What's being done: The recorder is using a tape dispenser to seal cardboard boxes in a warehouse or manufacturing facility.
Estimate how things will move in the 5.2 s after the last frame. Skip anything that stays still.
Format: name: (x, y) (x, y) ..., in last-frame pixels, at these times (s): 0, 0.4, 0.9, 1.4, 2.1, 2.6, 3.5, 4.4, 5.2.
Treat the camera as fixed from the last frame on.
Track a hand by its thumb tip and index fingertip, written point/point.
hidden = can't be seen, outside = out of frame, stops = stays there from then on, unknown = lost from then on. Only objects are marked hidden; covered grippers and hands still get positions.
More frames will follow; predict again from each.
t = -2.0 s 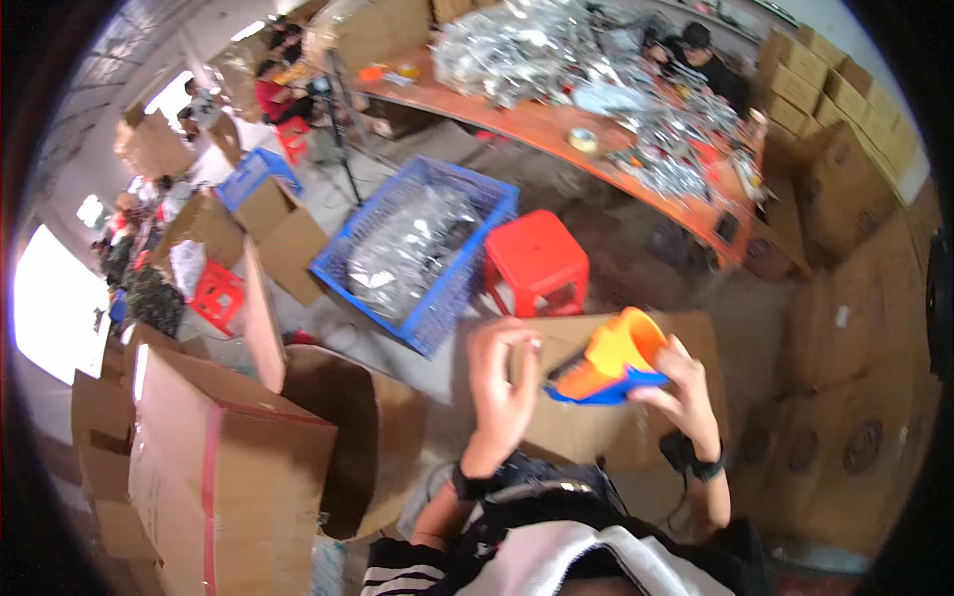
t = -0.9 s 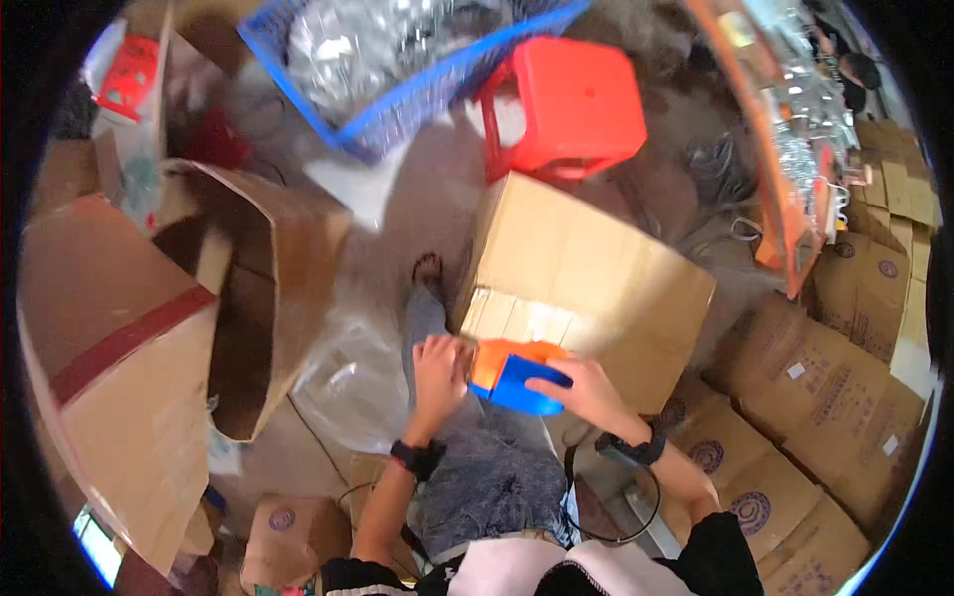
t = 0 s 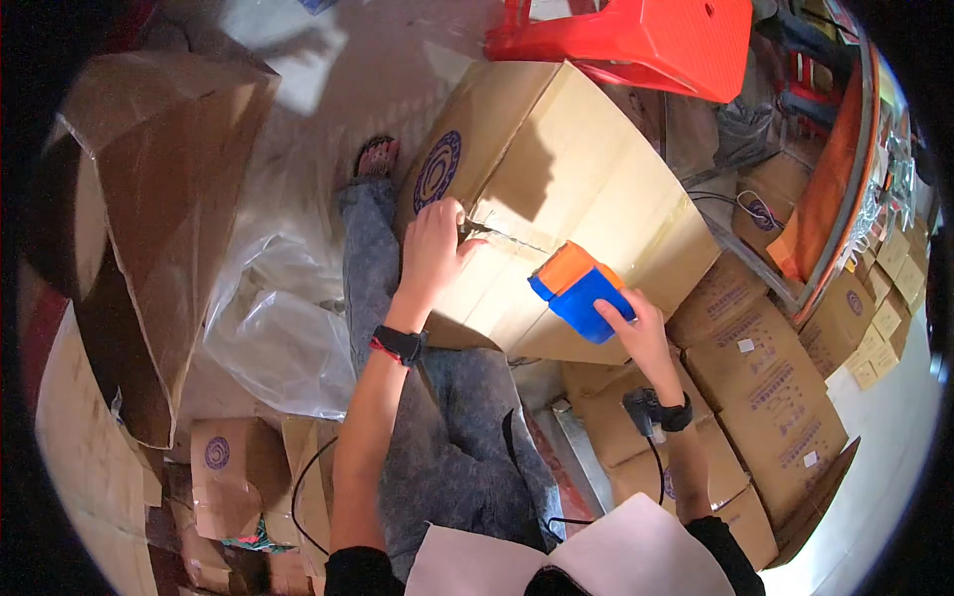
blue and orange tape dispenser: (580, 292) (555, 275) (520, 283) (506, 269) (506, 267) (511, 268) (516, 268) (532, 258) (526, 245)
left hand: (489, 243)/(461, 218) (453, 240)/(431, 208) (446, 205)/(442, 198) (447, 201)/(442, 191) (423, 186)/(406, 182) (441, 172)/(429, 162) (478, 235)/(473, 188) (474, 252)/(483, 205) (483, 224)/(458, 183)
right hand: (599, 304)/(609, 305) (572, 283)/(579, 281) (531, 294)/(560, 311) (516, 275)/(547, 296) (513, 271)/(540, 291) (522, 276)/(550, 291) (526, 277)/(552, 290) (543, 266)/(563, 269) (531, 248)/(553, 252)

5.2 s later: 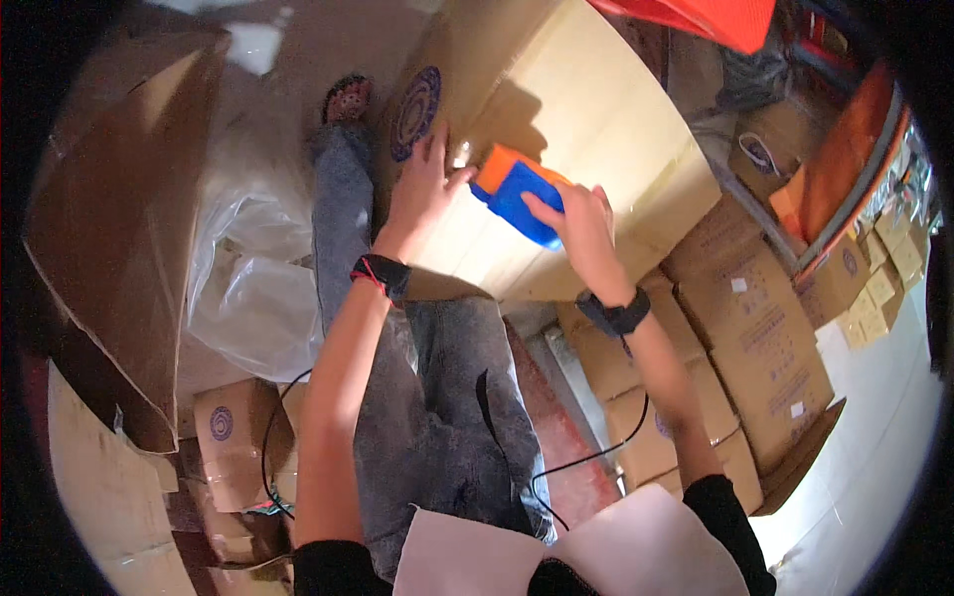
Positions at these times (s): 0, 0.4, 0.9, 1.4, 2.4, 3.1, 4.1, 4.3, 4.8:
blue and orange tape dispenser: (520, 194) (517, 192) (515, 186) (517, 190) (664, 266) (658, 257) (655, 253) (655, 254) (686, 271)
left hand: (470, 170)/(440, 125) (452, 164)/(430, 120) (439, 144)/(427, 124) (454, 142)/(438, 115) (371, 107)/(341, 93) (486, 159)/(458, 143) (575, 195)/(551, 193) (597, 202)/(581, 203) (596, 203)/(580, 203)
right hand: (527, 198)/(550, 201) (523, 195)/(541, 198) (517, 190)/(524, 175) (524, 201)/(525, 178) (673, 273)/(672, 265) (666, 263)/(665, 257) (664, 258)/(657, 243) (662, 261)/(655, 246) (691, 280)/(690, 270)

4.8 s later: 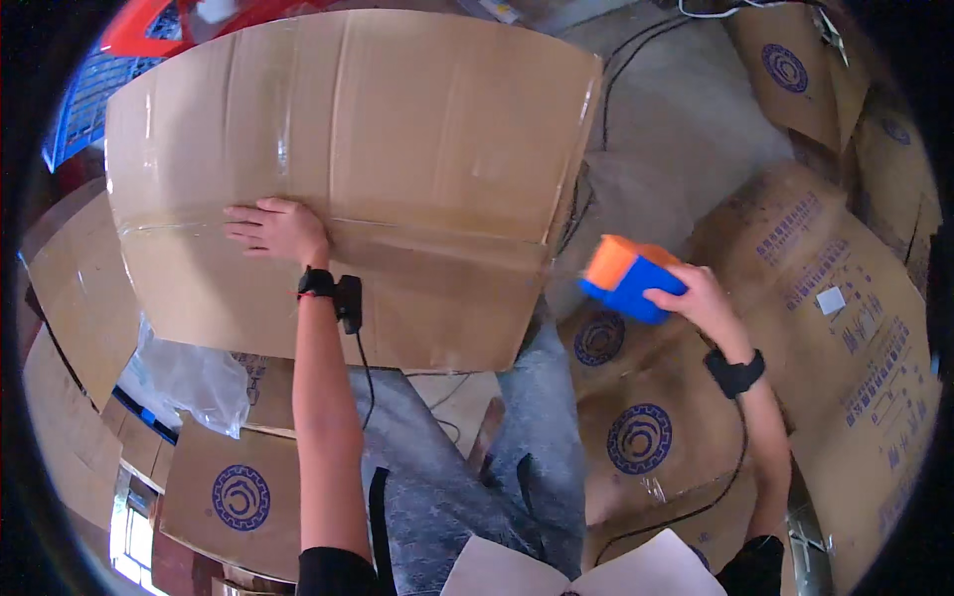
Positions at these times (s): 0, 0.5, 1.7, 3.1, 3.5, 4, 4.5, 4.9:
blue and orange tape dispenser: (632, 279) (655, 275) (591, 231) (564, 565) hidden hidden hidden hidden
left hand: (263, 200)/(228, 212) (258, 200)/(223, 212) (405, 224)/(360, 218) (90, 415)/(90, 392) unknown
right hand: (644, 296)/(650, 275) (667, 285)/(672, 273) (568, 217)/(592, 205) (554, 575)/(580, 556) unknown

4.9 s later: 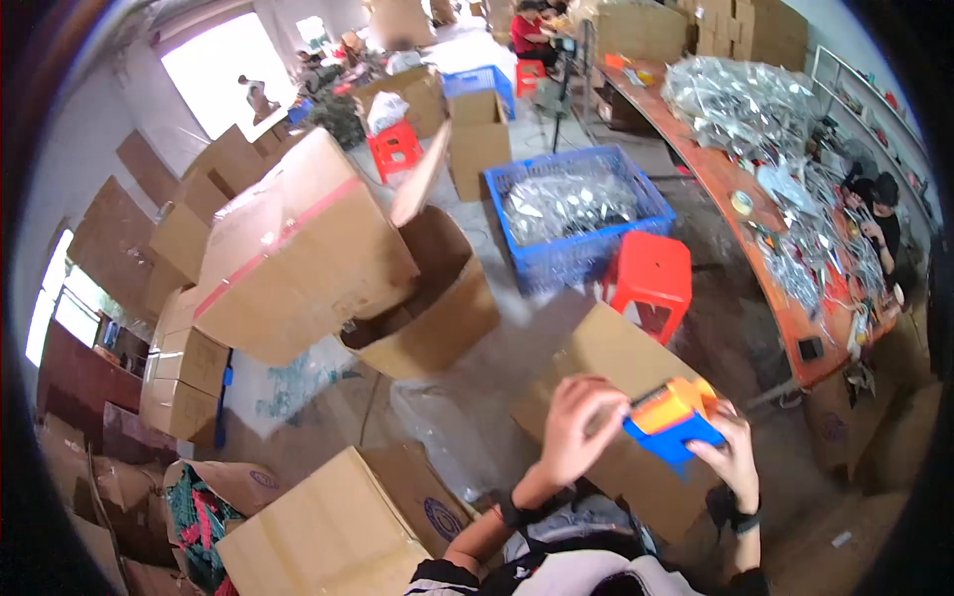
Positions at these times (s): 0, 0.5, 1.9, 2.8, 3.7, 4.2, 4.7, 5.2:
blue and orange tape dispenser: (674, 423) (649, 429) (577, 360) (583, 366) (682, 432) (675, 436) (666, 432) (663, 435)
left hand: (621, 407)/(620, 400) (600, 404)/(595, 404) (555, 360)/(551, 368) (563, 348)/(564, 353) (568, 346)/(570, 336) (601, 371)/(606, 358) stops
right hand: (686, 454)/(693, 426) (663, 443)/(665, 438) (578, 355)/(587, 360) (584, 361)/(592, 366) (685, 429)/(693, 432) (679, 434)/(685, 436) (670, 428)/(675, 431) (667, 432)/(672, 436)

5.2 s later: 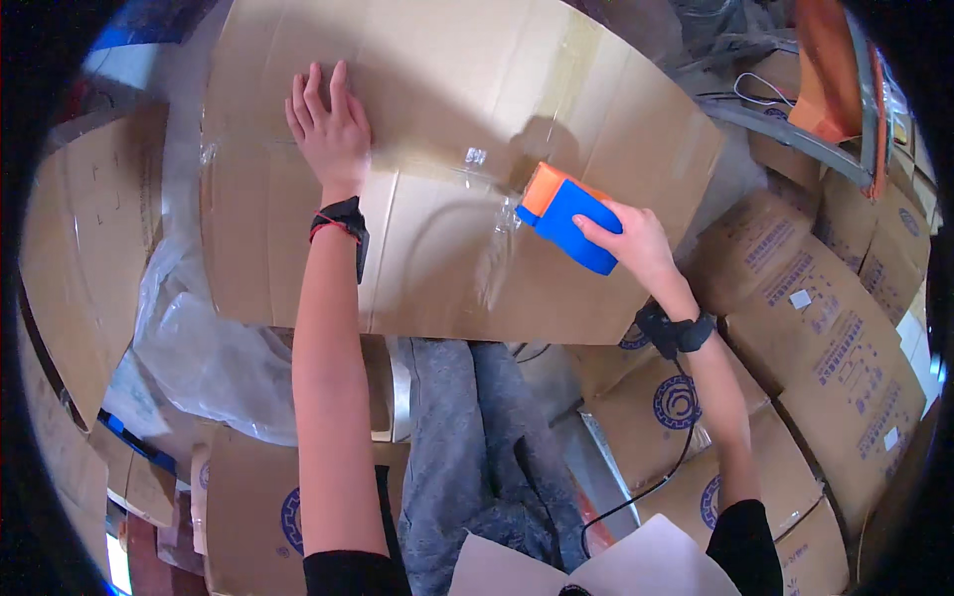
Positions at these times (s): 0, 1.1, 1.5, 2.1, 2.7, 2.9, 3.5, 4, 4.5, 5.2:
blue and orange tape dispenser: (568, 218) (567, 213) (574, 220) (714, 278) (698, 271) (698, 268) (695, 271) (699, 275) (699, 266) (682, 252)
left hand: (349, 93)/(344, 64) (439, 111)/(410, 81) (437, 112)/(411, 80) (440, 110)/(421, 76) (431, 112)/(410, 79) (442, 116)/(420, 84) (618, 184)/(615, 155) unknown
right hand: (579, 221)/(588, 211) (584, 214)/(582, 208) (597, 222)/(592, 214) (726, 287)/(727, 277) (708, 278)/(709, 272) (709, 272)/(708, 267) (707, 276)/(706, 271) (714, 282)/(710, 277) (706, 271)/(706, 268) (677, 244)/(685, 246)

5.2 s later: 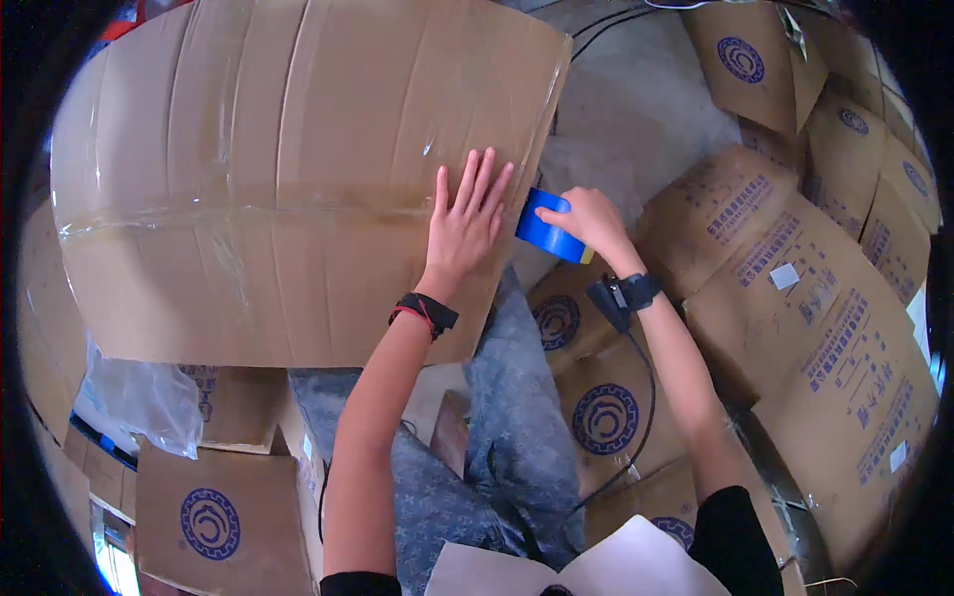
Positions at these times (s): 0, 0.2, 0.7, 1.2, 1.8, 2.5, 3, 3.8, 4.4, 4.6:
blue and orange tape dispenser: (553, 225) (554, 220) (539, 198) (608, 269) (580, 594) hidden hidden outside outside outside
left hand: (499, 207)/(508, 166) (504, 207)/(508, 164) (525, 211)/(509, 161) (512, 254)/(508, 218) (278, 593)/(253, 555) unknown
right hand: (538, 215)/(564, 216) (533, 203)/(563, 200) (530, 194)/(537, 174) (609, 264)/(616, 243) outside/(606, 565) unknown

